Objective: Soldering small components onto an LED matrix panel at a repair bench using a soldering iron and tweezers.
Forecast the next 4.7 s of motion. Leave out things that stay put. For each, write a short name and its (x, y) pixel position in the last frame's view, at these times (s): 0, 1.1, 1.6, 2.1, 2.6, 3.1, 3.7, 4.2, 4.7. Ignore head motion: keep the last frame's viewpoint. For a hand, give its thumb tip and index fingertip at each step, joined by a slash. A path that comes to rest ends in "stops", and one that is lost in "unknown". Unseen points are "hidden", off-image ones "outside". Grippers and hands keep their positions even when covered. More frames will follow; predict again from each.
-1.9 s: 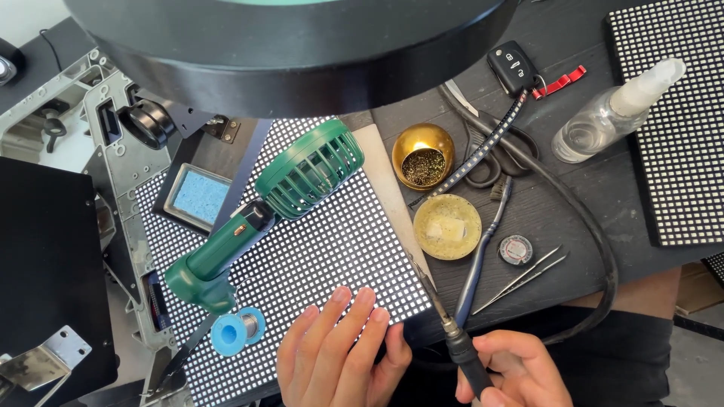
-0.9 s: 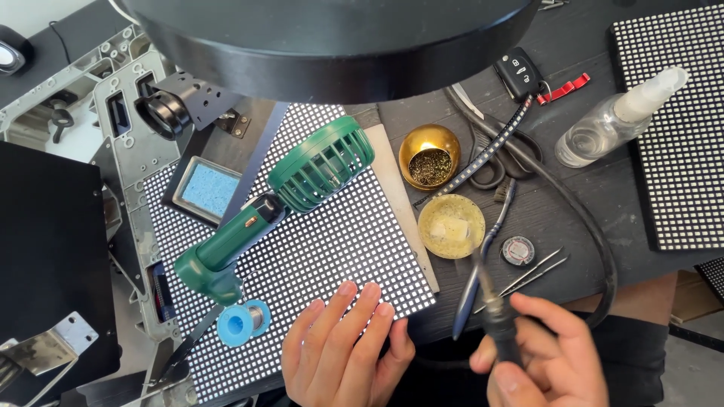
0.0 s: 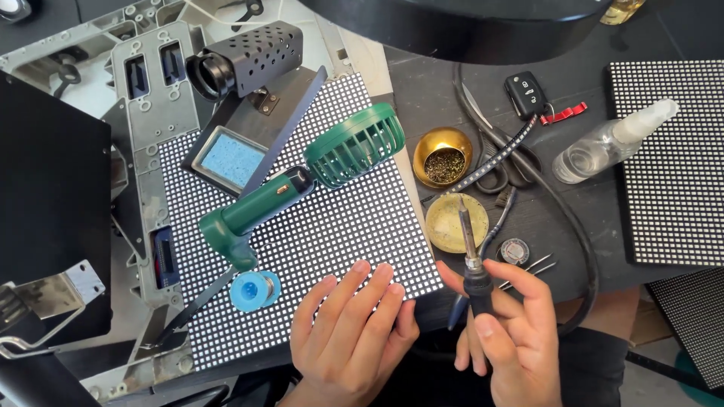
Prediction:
black-handled soldering iron: (478, 288) (511, 358) (551, 394) (711, 402) (547, 303) (494, 266) (487, 262) (482, 263) (469, 266)
left hand: (409, 302)/(399, 292) (438, 310)/(395, 307) (432, 315)/(389, 332) (396, 331)/(390, 320) (374, 317)/(365, 292) (356, 304)/(364, 281) (353, 299)/(362, 279) (349, 297)/(361, 281) (344, 294)/(359, 283)
right hand: (484, 316)/(486, 272) (521, 388)/(522, 335) outside/(578, 385) outside/(615, 395) (629, 304)/(569, 297) (556, 251)/(510, 256) (542, 244)/(502, 253) (536, 243)/(498, 253) (521, 246)/(485, 255)

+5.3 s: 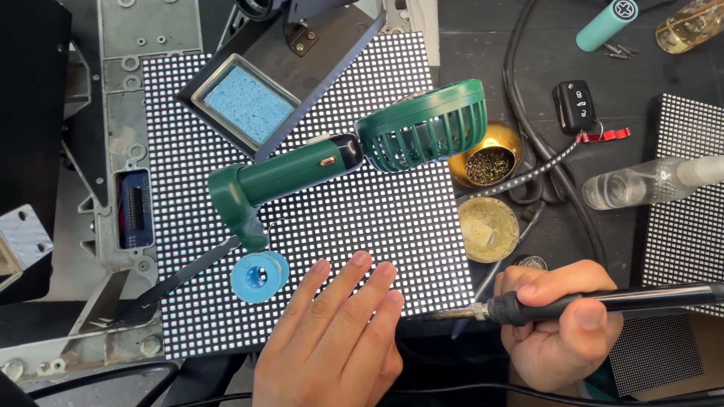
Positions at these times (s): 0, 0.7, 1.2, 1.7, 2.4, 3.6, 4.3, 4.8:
black-handled soldering iron: (511, 309) (480, 320) (618, 374) (639, 385) (559, 329) (504, 316) (481, 319) (474, 321)
left hand: (372, 313)/(397, 303) (379, 332)/(397, 303) (434, 323)/(397, 315) (490, 319)/(400, 332) (404, 324)/(398, 313) (385, 324)/(384, 309) (362, 332)/(380, 308) (373, 339)/(381, 310)
right hand: (591, 303)/(530, 298) (558, 323)/(501, 309) outside/(619, 400) outside/(673, 379) (656, 333)/(585, 322) (577, 304)/(526, 307) (547, 309)/(502, 305) (539, 307)/(496, 302)

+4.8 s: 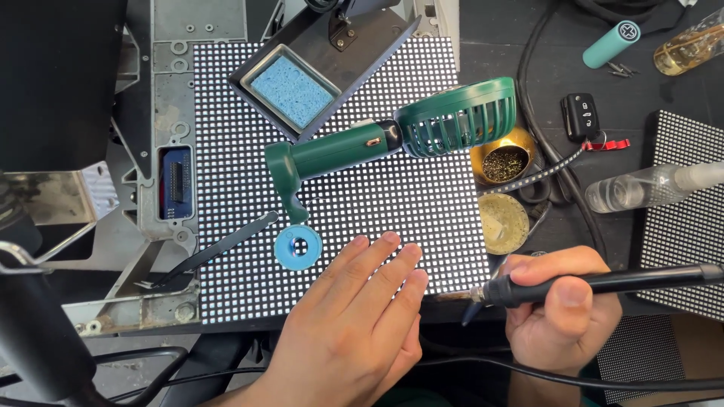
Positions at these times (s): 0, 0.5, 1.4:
black-handled soldering iron: (505, 292) (723, 393) outside
left hand: (413, 305)/(422, 279) (461, 320)/(428, 308) outside
right hand: (567, 275)/(522, 277) outside/(709, 405) outside

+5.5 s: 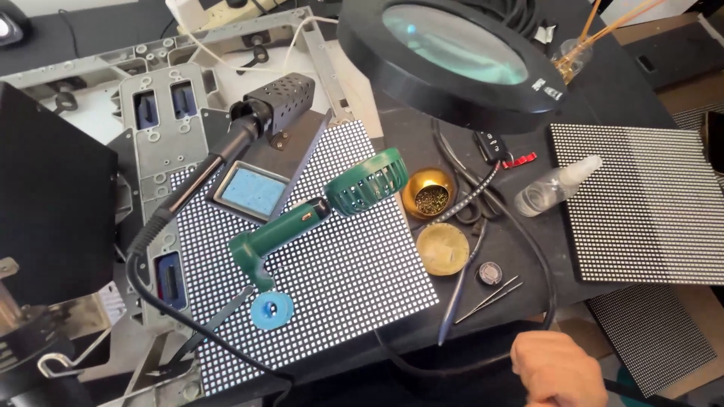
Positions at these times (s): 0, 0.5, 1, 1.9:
right hand: (526, 397)/(541, 402) (488, 386)/(513, 304) (434, 393)/(463, 263) (451, 372)/(494, 308)

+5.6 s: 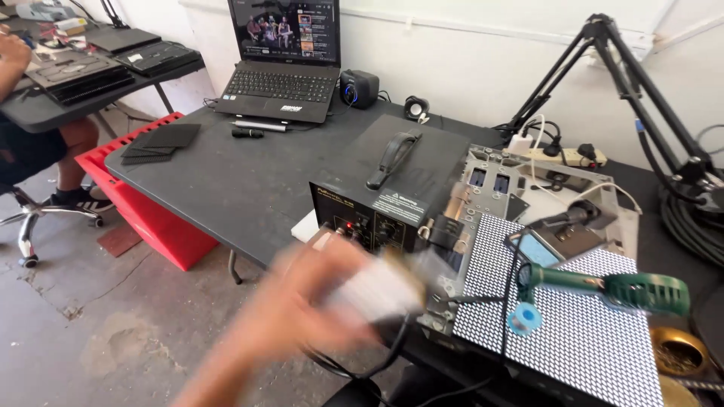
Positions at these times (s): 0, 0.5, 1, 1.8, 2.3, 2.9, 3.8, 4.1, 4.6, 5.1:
silver and yellow glue tube: (371, 289) outside outside outside outside outside (685, 318) (679, 326) (671, 331) (682, 335)
small white tube cap: hidden hidden hidden outside (649, 397) (642, 340) hidden hidden hidden hidden
left hand: (366, 327)/(360, 266) outside outside outside (681, 397)/(645, 397) outside (708, 321)/(667, 299) (699, 333)/(671, 310) (694, 336)/(668, 312) (704, 337)/(689, 320)

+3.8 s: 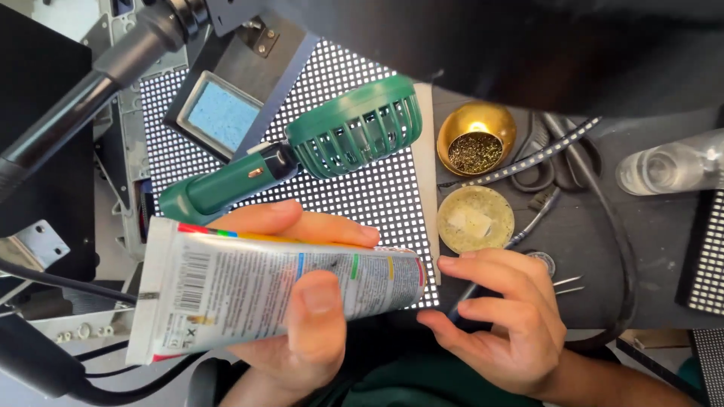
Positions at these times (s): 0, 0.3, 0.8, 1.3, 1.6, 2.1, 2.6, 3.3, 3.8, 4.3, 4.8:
silver and yellow glue tube: (277, 288) (298, 284) (299, 293) (298, 315) (295, 324) (288, 325) (279, 303) (303, 291) (304, 293) stops
left hand: (321, 268)/(277, 214) (350, 263)/(314, 213) (346, 271)/(309, 224) (336, 297)/(315, 255) (334, 305)/(308, 264) (329, 308)/(289, 259) (327, 279)/(282, 239) (351, 271)/(296, 230) (350, 271)/(323, 231) stops
right hand: (423, 316)/(470, 308) (426, 311)/(462, 309) (432, 324)/(463, 328) outside/(587, 343) outside outside (458, 372)/(467, 345) (446, 355)/(455, 321) (440, 352)/(455, 323) (445, 348)/(456, 318) (447, 350)/(456, 319)

